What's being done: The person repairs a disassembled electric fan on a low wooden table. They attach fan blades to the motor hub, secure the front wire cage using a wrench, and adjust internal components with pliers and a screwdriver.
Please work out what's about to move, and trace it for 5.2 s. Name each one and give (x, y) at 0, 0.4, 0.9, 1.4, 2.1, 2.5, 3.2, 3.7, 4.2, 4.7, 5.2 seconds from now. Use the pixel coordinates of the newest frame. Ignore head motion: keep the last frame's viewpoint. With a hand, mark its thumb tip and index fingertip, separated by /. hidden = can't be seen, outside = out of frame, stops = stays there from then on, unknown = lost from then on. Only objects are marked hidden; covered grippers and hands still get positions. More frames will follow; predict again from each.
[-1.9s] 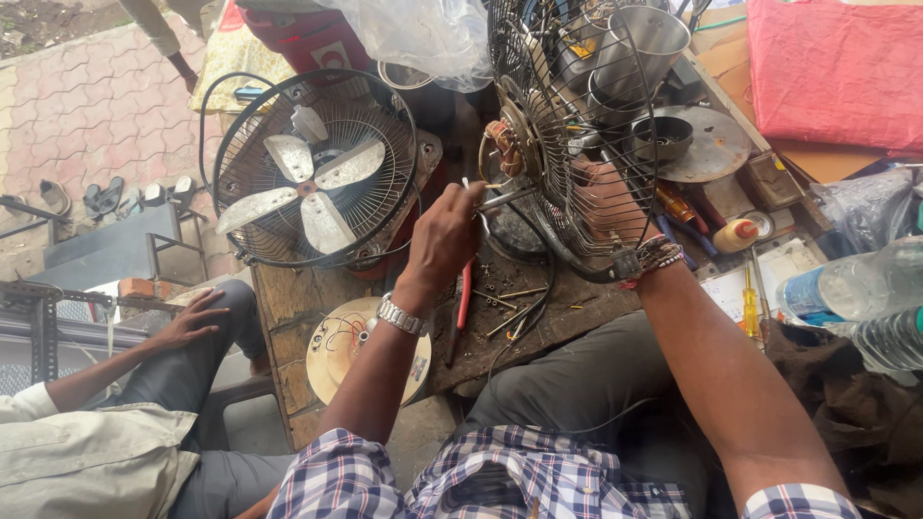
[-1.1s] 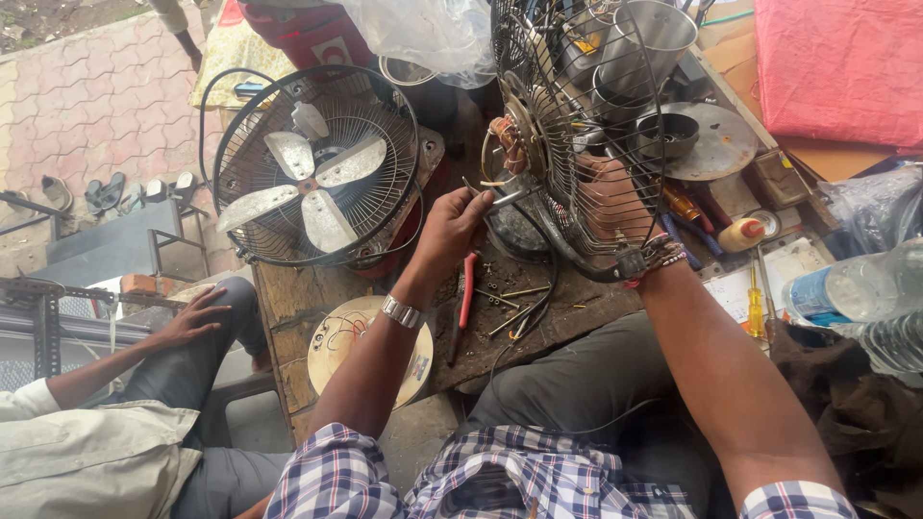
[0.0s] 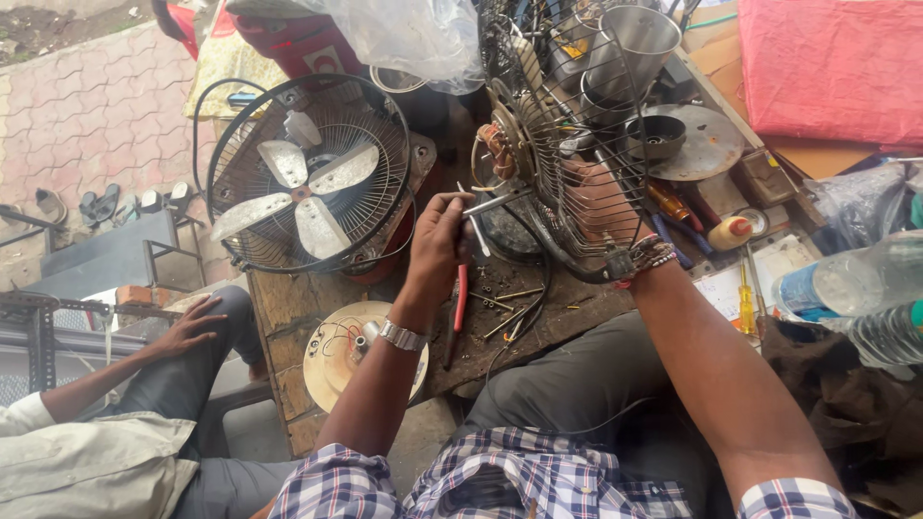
left hand: (457, 205)/(469, 200) (475, 220)/(475, 225) (458, 204)/(455, 190) (466, 225)/(475, 205) (472, 213)/(469, 206) (476, 204)/(474, 230) (456, 191)/(463, 182) (477, 221)/(479, 191) (465, 192)/(457, 181) (494, 246)/(468, 180) (475, 197)/(469, 218)
right hand: (555, 185)/(544, 170) (551, 184)/(542, 167) (556, 186)/(547, 168) (550, 194)/(537, 188) (549, 191)/(537, 180) (553, 195)/(544, 183) (549, 189)/(536, 177) (550, 182)/(538, 171) (550, 194)/(537, 181) (550, 185)/(532, 188) (549, 201)/(535, 188)

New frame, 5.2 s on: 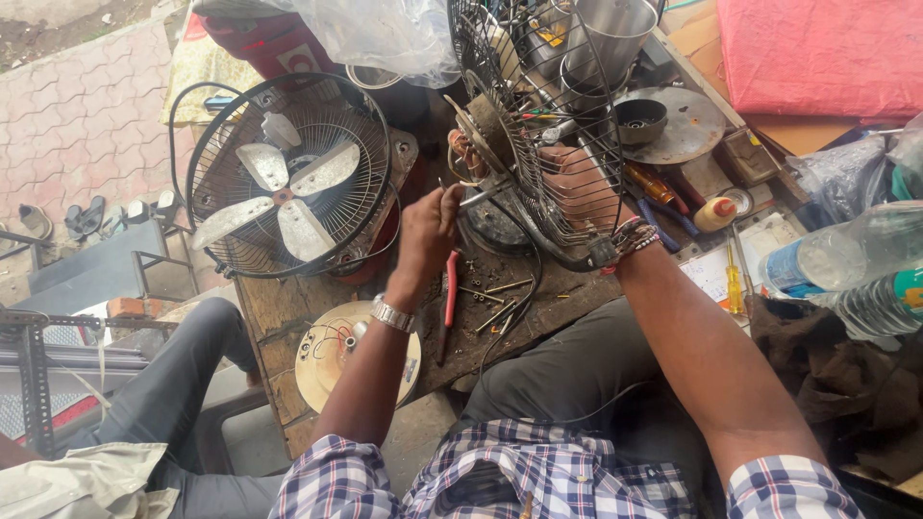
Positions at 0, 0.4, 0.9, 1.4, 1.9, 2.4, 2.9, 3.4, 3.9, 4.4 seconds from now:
metal T-handle socket wrench: (473, 199) (477, 210) (476, 207) (474, 224) (464, 194) (511, 288) (472, 248) (460, 237) (472, 205) (480, 215)
left hand: (459, 189)/(455, 211) (455, 194)/(473, 212) (459, 230)/(454, 188) (482, 225)/(469, 212) (493, 218)/(478, 203) (507, 263)/(498, 252) (480, 251)/(480, 246) (440, 248)/(436, 238) (457, 215)/(448, 209) (464, 217)/(464, 211)
right hand: (534, 189)/(519, 178) (532, 182)/(520, 172) (538, 174)/(525, 160) (534, 178)/(520, 168) (580, 194)/(581, 196) (543, 290)/(538, 287) (627, 257)/(622, 255) (583, 178)/(580, 170) (537, 185)/(525, 171) (531, 177)/(520, 167)

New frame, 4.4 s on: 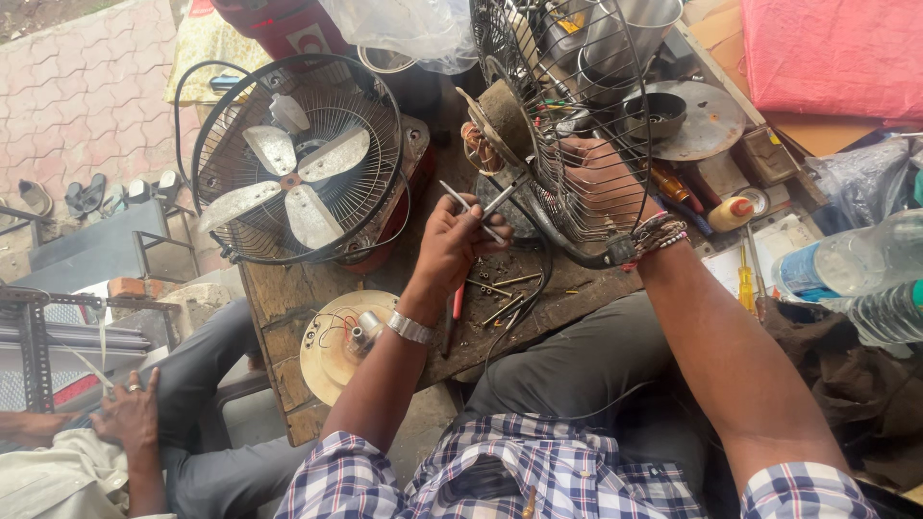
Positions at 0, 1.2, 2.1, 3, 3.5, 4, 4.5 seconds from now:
metal T-handle socket wrench: (492, 206) (489, 197) (478, 192) (484, 193) (485, 192) (482, 191) (486, 200)
left hand: (475, 207)/(475, 201) (470, 208)/(470, 189) (454, 186)/(450, 165) (479, 204)/(460, 204) (467, 194)/(468, 197) (458, 184)/(446, 175) (483, 230)/(464, 165)

